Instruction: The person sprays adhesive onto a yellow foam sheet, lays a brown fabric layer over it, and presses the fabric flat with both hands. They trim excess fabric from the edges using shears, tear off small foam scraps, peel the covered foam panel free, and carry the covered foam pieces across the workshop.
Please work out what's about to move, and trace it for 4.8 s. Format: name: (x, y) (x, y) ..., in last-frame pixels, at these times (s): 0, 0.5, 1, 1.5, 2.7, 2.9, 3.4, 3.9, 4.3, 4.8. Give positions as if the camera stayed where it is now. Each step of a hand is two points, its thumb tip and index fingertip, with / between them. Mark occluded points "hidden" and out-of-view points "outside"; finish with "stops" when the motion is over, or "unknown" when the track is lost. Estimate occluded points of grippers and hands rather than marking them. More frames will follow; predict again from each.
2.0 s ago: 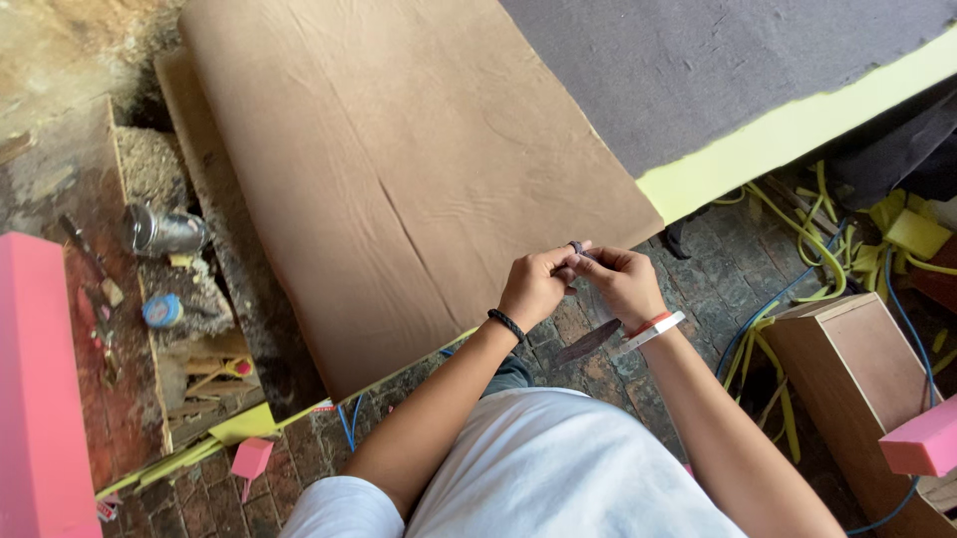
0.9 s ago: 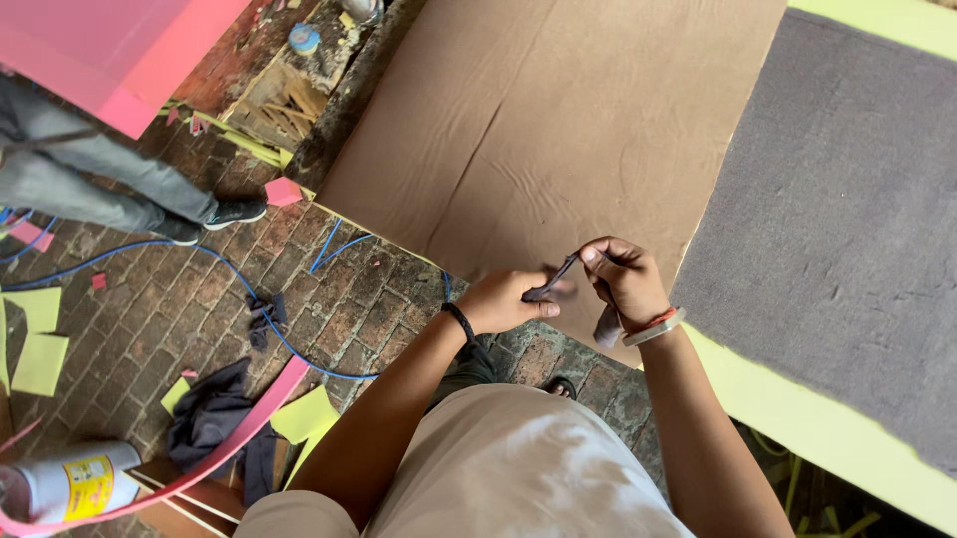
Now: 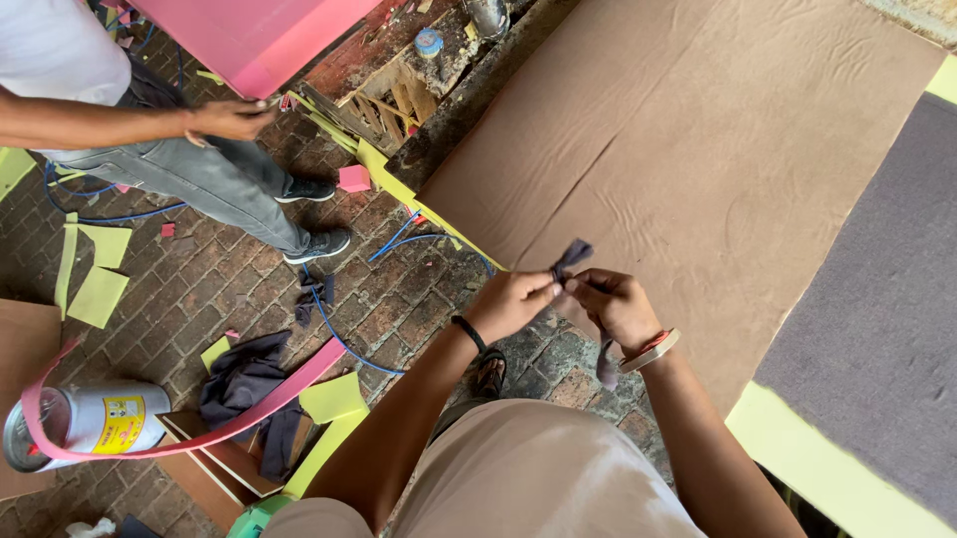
dark gray fabric scrap strip: (570, 266) (543, 270) (532, 278) (579, 322) (454, 313) (446, 311) (442, 308) (450, 295) (451, 286) (453, 294)
left hand: (559, 287)/(558, 284) (550, 294)/(544, 286) (495, 275)/(472, 272) (526, 298)/(514, 257) (455, 342)/(437, 335) (440, 328)/(426, 326) (441, 328)/(425, 325) (445, 309)/(436, 302) (447, 306)/(435, 298) (437, 308)/(436, 307)
right hand: (571, 286)/(566, 292) (555, 282)/(553, 276) (571, 277)/(569, 282) (557, 308)/(556, 305) (450, 333)/(453, 320) (438, 327)/(438, 316) (438, 326)/(444, 309) (462, 295)/(455, 280) (459, 300)/(457, 277) (455, 318)/(461, 308)

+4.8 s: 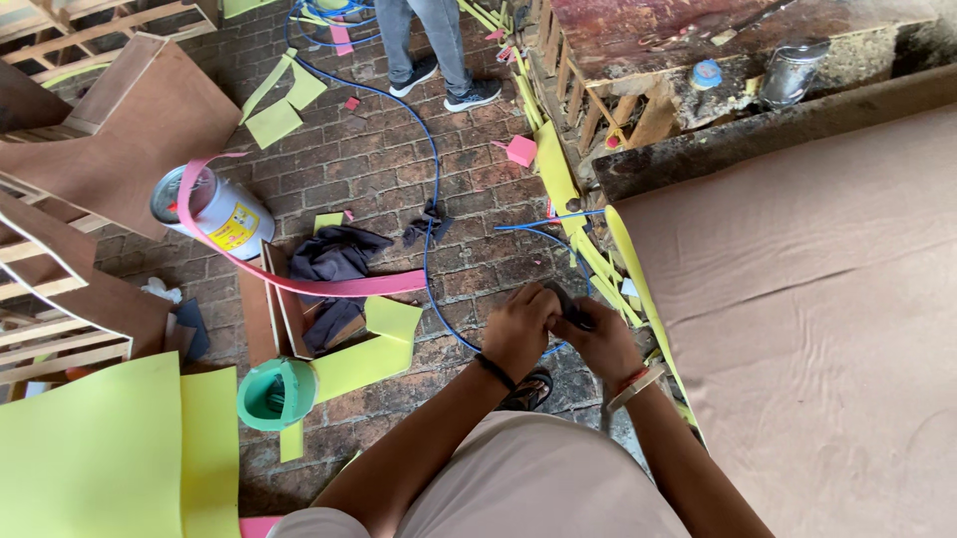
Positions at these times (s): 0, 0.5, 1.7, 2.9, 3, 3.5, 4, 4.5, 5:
dark gray fabric scrap strip: (568, 306) (598, 292) (604, 292) (682, 381) (684, 401) (700, 434) (751, 532) outside (686, 508)
left hand: (548, 310)/(551, 308) (575, 310)/(575, 302) (589, 284)/(585, 284) (686, 350)/(687, 363) (686, 375)/(696, 378) (729, 448)/(730, 454) outside outside outside
right hand: (554, 327)/(563, 322) (597, 305)/(591, 303) (607, 289)/(603, 278) (695, 377)/(696, 375) (704, 401)/(692, 397) (745, 470)/(744, 470) outside outside outside

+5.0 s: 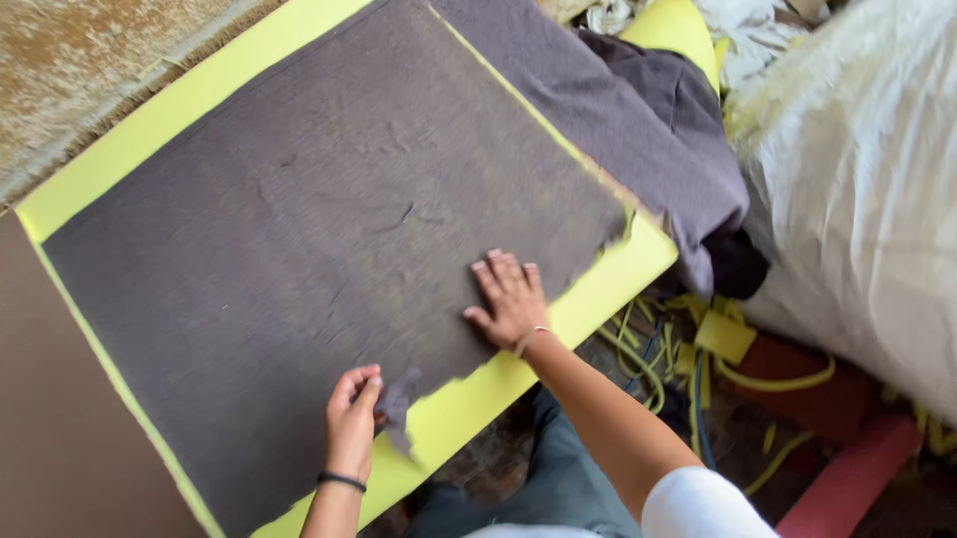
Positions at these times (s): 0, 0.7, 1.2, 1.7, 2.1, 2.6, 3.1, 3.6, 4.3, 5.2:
dark gray fabric scrap strip: (395, 407) (455, 423) (446, 491) (384, 506) stops
yellow foam panel with brown fabric face: (239, 299) (239, 299) (239, 299) (169, 395) (75, 438) (188, 339) (301, 281) (319, 289) (340, 277) (347, 265)
left hand: (376, 383)/(379, 376) (426, 423)/(420, 402) outside outside outside (316, 522)/outside (424, 409)/(394, 372) (494, 393)/(451, 354) (488, 382)/(457, 330) (523, 374)/(485, 325)
right hand: (468, 311)/(481, 264) (545, 247)/(580, 192) (374, 432)/(368, 400) (281, 447)/(291, 407) (234, 436)/(219, 414) (353, 262)/(337, 260) (580, 199)/(579, 185) (611, 182)/(606, 161) (636, 158)/(631, 136) (612, 189)/(625, 184)

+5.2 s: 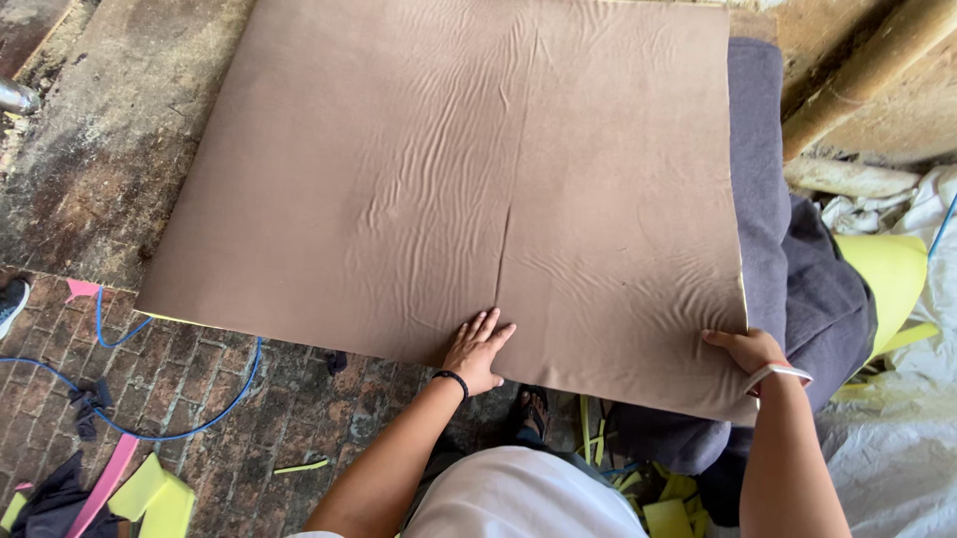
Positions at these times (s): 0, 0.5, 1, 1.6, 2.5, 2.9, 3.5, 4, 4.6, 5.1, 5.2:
yellow foam panel with brown fabric face: (471, 194) (473, 206) (470, 201) (295, 173) (254, 155) (256, 171) (294, 188) (294, 188) (294, 188) (271, 191) (271, 185)
left hand: (501, 381)/(511, 324) (377, 334)/(349, 348) (354, 300)/(349, 297) (235, 293)/(225, 302) (268, 293)/(259, 300) (295, 302)/(290, 306) (320, 355)/(307, 341) (351, 363)/(350, 356) (293, 354)/(298, 349) (227, 299)/(233, 307) (227, 292)/(243, 294)
right hand: (701, 332)/(717, 341) (683, 341)/(721, 335) (679, 347)/(716, 335) (526, 297)/(568, 277) (532, 268)/(545, 269) (515, 278)/(537, 279) (421, 233)/(421, 220) (421, 265)/(423, 263) (376, 312)/(382, 310) (335, 316)/(336, 332) (342, 313)/(342, 329)

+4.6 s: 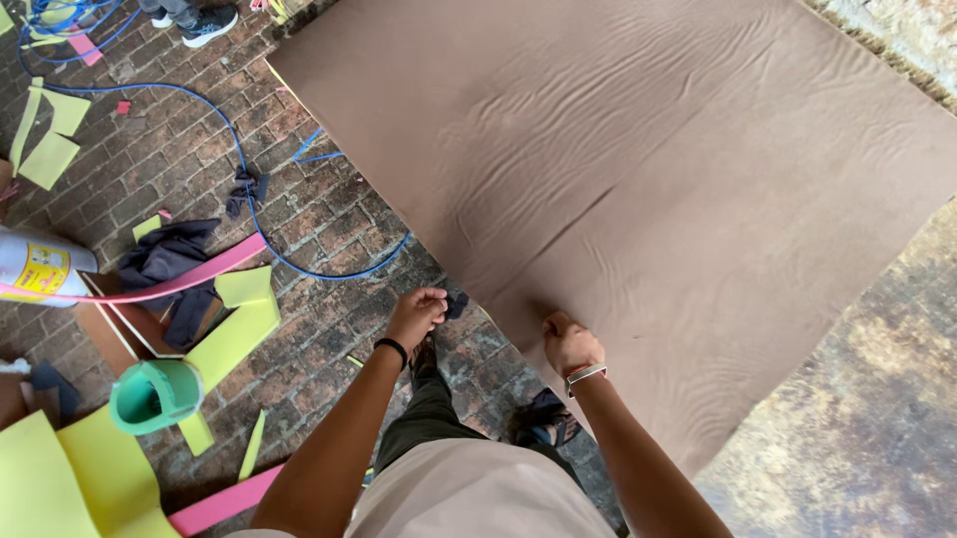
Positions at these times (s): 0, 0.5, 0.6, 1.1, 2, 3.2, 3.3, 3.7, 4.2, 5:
yellow foam panel with brown fabric face: (613, 194) (582, 183) (586, 176) (591, 161) (176, 189) outside outside outside outside outside
left hand: (446, 299)/(448, 293) (424, 207)/(414, 208) (428, 201)/(430, 204) (425, 147)/(435, 151) (30, 248)/(16, 221) outside outside outside outside outside
right hand: (544, 321)/(546, 319) (503, 294)/(488, 302) (511, 296)/(494, 303) (563, 284)/(555, 280) (565, 86)/(550, 86) outside outside outside (47, 465)/(76, 464) (75, 507)/(106, 478)

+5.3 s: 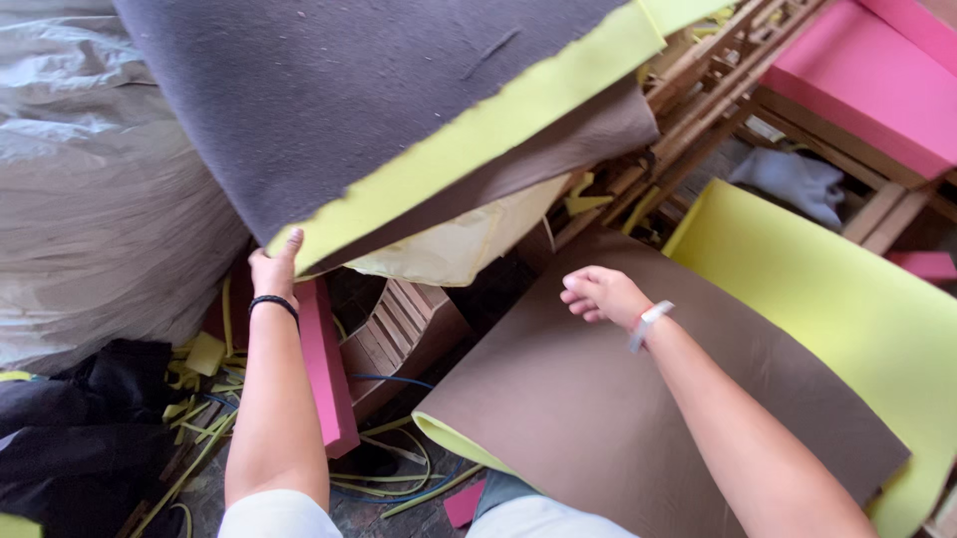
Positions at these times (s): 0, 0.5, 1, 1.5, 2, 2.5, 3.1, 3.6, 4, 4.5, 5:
yellow foam panel with brown fabric face: (643, 403) (643, 403) (643, 403) (643, 403) (643, 403) (643, 403) (643, 403) (643, 403) (503, 326) (542, 286) (643, 238)
yellow foam panel with dark gray fabric face: (396, 97) (393, 68) (504, 173) (620, 271) (806, 449) (702, 447) (700, 446) (705, 441) (769, 418) (800, 368) (928, 456)
left hand: (297, 223)/(267, 237) (313, 236)/(311, 206) (471, 374)/(467, 357) (565, 487)/(583, 423) (642, 398)/(651, 388) (490, 378)/(484, 375) (500, 411)/(537, 412) (521, 477)/(558, 455) (629, 413)/(650, 414) (685, 344)/(711, 334) (779, 366)/(793, 377)
right hand: (572, 281)/(569, 286) (542, 136)/(519, 161) (647, 262)/(637, 262) outside outside (636, 513)/(624, 508) (607, 518)/(585, 528) (613, 505)/(610, 505) (701, 425)/(690, 422) (734, 380)/(719, 387) (828, 450)/(778, 439)

